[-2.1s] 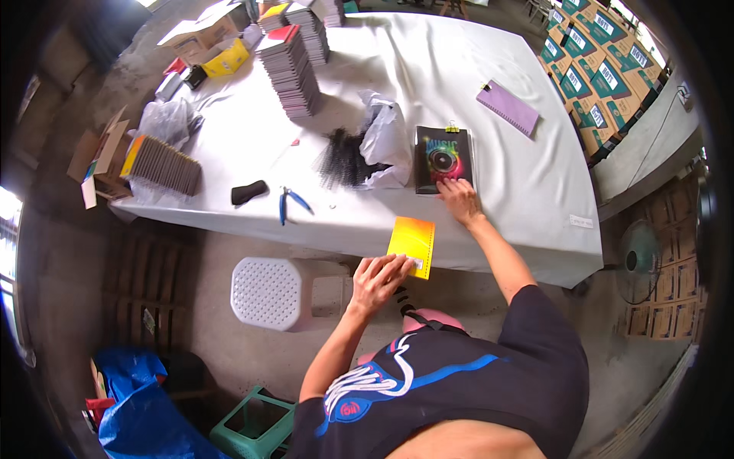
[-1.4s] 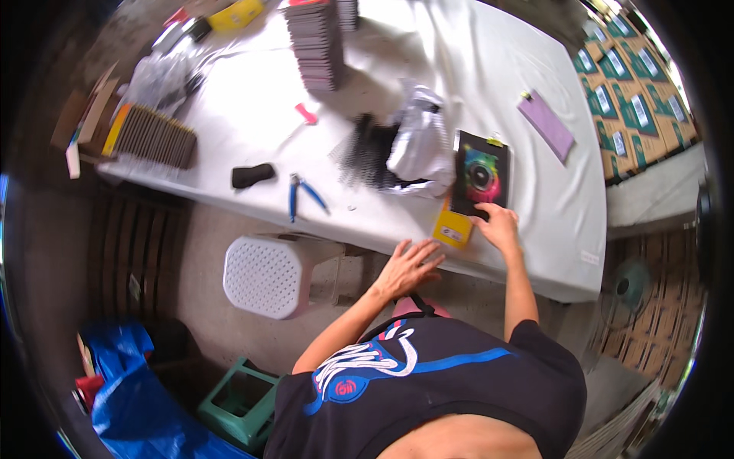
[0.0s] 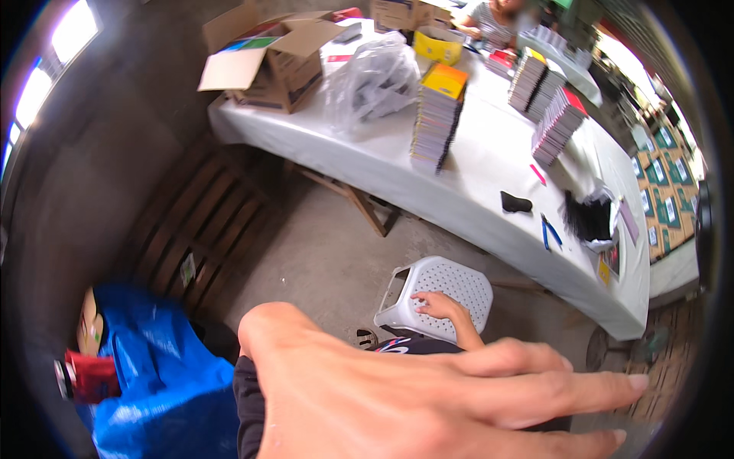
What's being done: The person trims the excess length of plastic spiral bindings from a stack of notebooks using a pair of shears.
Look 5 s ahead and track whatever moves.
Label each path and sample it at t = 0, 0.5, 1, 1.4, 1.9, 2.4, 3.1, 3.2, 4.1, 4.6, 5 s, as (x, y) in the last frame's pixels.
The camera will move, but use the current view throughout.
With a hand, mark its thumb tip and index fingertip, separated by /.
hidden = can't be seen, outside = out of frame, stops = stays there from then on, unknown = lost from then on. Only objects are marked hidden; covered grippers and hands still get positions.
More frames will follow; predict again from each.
white plastic stool: (445, 296) (441, 303) (444, 302) (452, 292) (471, 289) hidden hidden hidden hidden hidden hidden
stack of yellow spiral notebooks: (437, 118) (437, 118) (437, 118) (437, 118) (437, 118) (437, 118) (437, 118) (437, 118) (424, 105) (408, 112) (401, 115)
left hand: outside (372, 147)/(367, 151) (378, 180)/(383, 164) (382, 184)/(396, 160) (379, 183)/(381, 174) (383, 193)/(380, 166) (406, 184)/(379, 156) (393, 176)/(371, 153) (383, 73)/(406, 69) (364, 95)/(390, 100) (375, 132)/(385, 131)
right hand: (416, 315)/(412, 301) (423, 332)/(430, 325) (390, 254)/(398, 251) (416, 240)/(426, 241) (437, 231)/(441, 234) (449, 258)/(448, 257) (531, 236)/(544, 216) (531, 235)/(543, 220) (474, 88)/(466, 74) (455, 104)/(451, 99) (434, 147)/(425, 132)

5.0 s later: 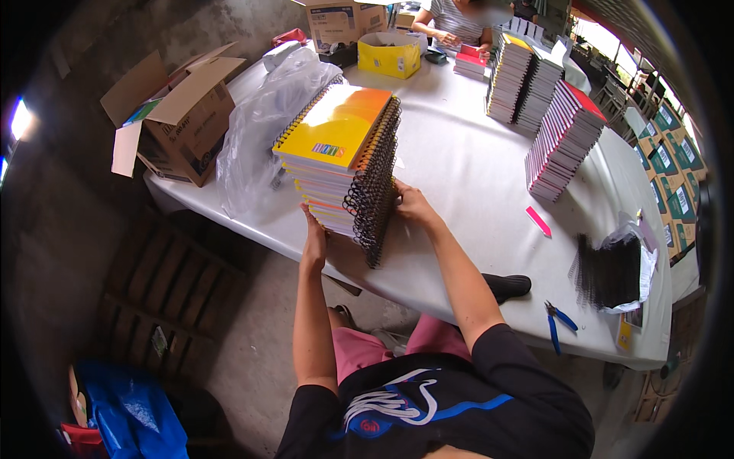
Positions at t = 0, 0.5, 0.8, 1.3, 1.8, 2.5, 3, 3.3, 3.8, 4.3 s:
stack of yellow spiral notebooks: (344, 166) (340, 181) (331, 188) (332, 205) (327, 201) (346, 185) (343, 230) stops
blue-handled shears: (555, 320) (555, 320) (555, 320) (555, 320) (555, 320) (555, 320) (555, 320) (552, 317) (578, 296) (385, 296)
left hand: (299, 204)/(322, 194) (308, 217)/(320, 209) (287, 230)/(279, 213) (240, 194)/(249, 146) (236, 194)/(242, 152) (219, 186)/(250, 146) (286, 309)/(282, 298) (330, 305)/(315, 281) (343, 287)/(335, 280) (340, 277)/(340, 273)
right hand: (398, 205)/(385, 183) (398, 226)/(392, 208) (388, 248)/(383, 218) (402, 138)/(375, 128) (393, 137)/(370, 134) (374, 144)/(379, 129) (534, 333)/(556, 309) (533, 330)/(549, 309) (594, 297)/(585, 275) (398, 305)/(389, 279)

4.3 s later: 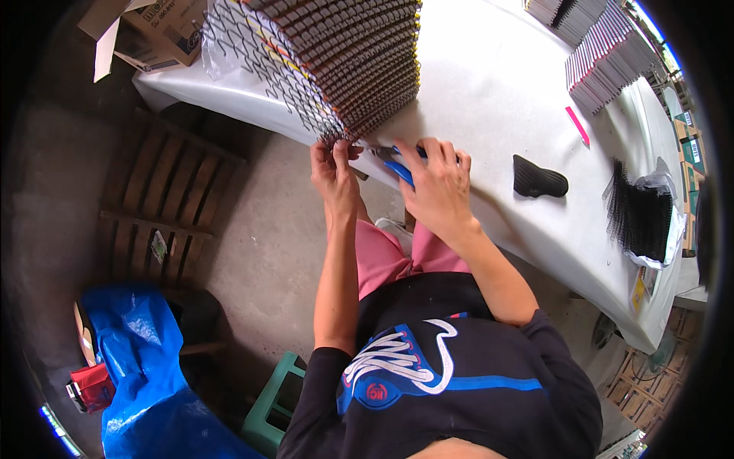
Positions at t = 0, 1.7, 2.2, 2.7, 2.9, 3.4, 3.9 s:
blue-handled shears: (395, 161) (371, 146) (376, 145) (384, 143) (378, 143) (367, 144) (366, 145)
bunch of black spiral offcuts: hidden hidden (340, 157) (331, 166) stops
left hand: (340, 139)/(339, 136) (331, 149)/(331, 142) (333, 151)/(330, 141) (315, 160)/(326, 144) (298, 152)/(324, 136) (314, 142)/(319, 139) (318, 142)/(318, 138)
right hand: (409, 177)/(400, 143) (388, 157)/(384, 137) (384, 157)/(386, 132) (392, 156)/(391, 129) (383, 154)/(386, 129) (371, 163)/(379, 138) (372, 164)/(376, 137)

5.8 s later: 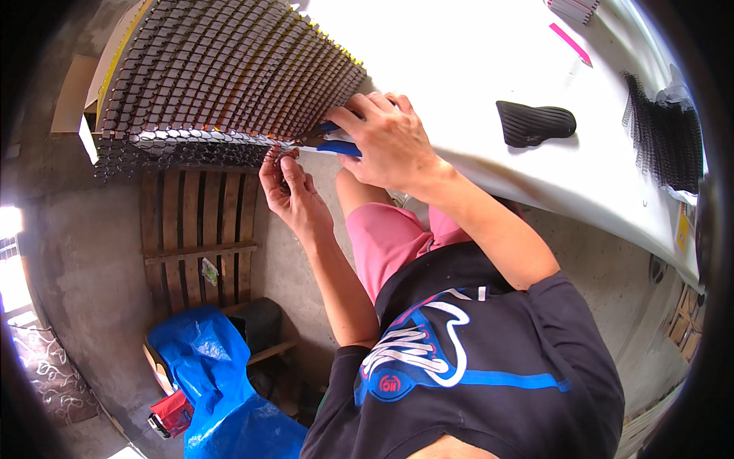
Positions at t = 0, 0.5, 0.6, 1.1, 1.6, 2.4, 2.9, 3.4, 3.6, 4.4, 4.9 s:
blue-handled shears: (327, 140) (327, 142) (333, 139) (314, 141) (326, 141) (311, 137) (322, 127) (308, 134) (313, 134) (305, 133) (292, 130)
bunch of black spiral offcuts: (288, 174) (287, 161) (284, 161) (286, 166) (287, 171) (282, 171) (269, 167) (268, 167) (268, 166) (259, 164) (259, 165)
left hand: (284, 159)/(278, 148) (276, 158)/(275, 151) (274, 162)/(271, 151) (271, 163)/(267, 146) (268, 163)/(269, 155) (262, 161)/(263, 146) (266, 161)/(252, 145) (259, 158)/(257, 146) (254, 162)/(249, 152) (248, 163)/(242, 153) (246, 162)/(240, 151)
right hand: (345, 148)/(338, 118) (347, 152)/(336, 126) (350, 149)/(338, 116) (337, 151)/(326, 121) (347, 152)/(334, 120) (332, 144)/(321, 116) (342, 138)/(330, 105) (331, 139)/(320, 114) (332, 142)/(324, 114) (324, 141)/(314, 110) (311, 140)/(301, 106)

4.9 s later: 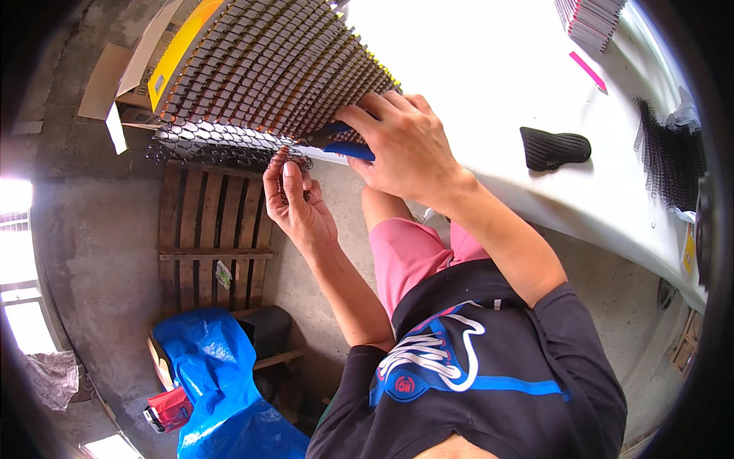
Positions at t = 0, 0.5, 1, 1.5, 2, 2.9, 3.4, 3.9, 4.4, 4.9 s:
blue-handled shears: (336, 140) (335, 140) (342, 140) (330, 139) (330, 140) (327, 136) (331, 136) (389, 171) (419, 190) (472, 193)
bunch of black spiral offcuts: (300, 170) (296, 168) (295, 164) (295, 165) (291, 161) (288, 163) (286, 159) (356, 182) (372, 214) (194, 108)
left hand: (289, 165)/(282, 154) (285, 165)/(279, 153) (283, 163)/(278, 151) (283, 161)/(276, 148) (280, 155)/(276, 146) (279, 159)/(265, 143) (277, 157)/(263, 140) (334, 178)/(337, 154) (352, 206)/(357, 191) (183, 110)/(184, 108)
right hand: (352, 151)/(346, 118) (352, 152)/(344, 118) (361, 154)/(347, 119) (346, 150)/(337, 117) (359, 149)/(345, 123) (342, 149)/(332, 113) (356, 146)/(342, 114) (384, 187)/(377, 157) (409, 203)/(405, 177) (477, 187)/(464, 170)

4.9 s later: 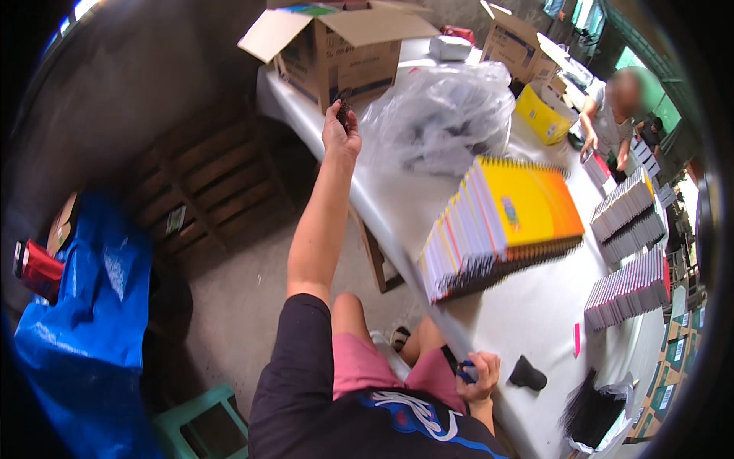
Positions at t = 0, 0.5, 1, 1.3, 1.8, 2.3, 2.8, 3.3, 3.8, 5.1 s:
blue-handled shears: (466, 371) (459, 370) (456, 367) (455, 367) (455, 366) (451, 371) (443, 360) (440, 361) (487, 355) (469, 299)
bunch of black spiral offcuts: (343, 114) (455, 105) (416, 105) (401, 103) (443, 110) hidden hidden hidden hidden hidden
translucent plastic scrap bag: (442, 118) (457, 120) (448, 123) (454, 122) (455, 118) (451, 114) (442, 111) stops
left hand: (336, 103)/(337, 102) (464, 99)/(463, 100) (418, 104)/(419, 101) (404, 106)/(402, 104) (447, 119)/(445, 112) (405, 106)/(412, 93) (448, 157)/(450, 153) (411, 161)/(414, 155) (385, 220)/(386, 180) (435, 265)/(433, 254)
right hand: (469, 368)/(474, 356) (465, 369)/(475, 361) (459, 370)/(472, 359) (456, 370)/(469, 360) (452, 372)/(468, 360) (449, 371)/(462, 359) (449, 364)/(459, 353) (446, 366)/(457, 353) (477, 361)/(502, 338) (463, 308)/(487, 288)

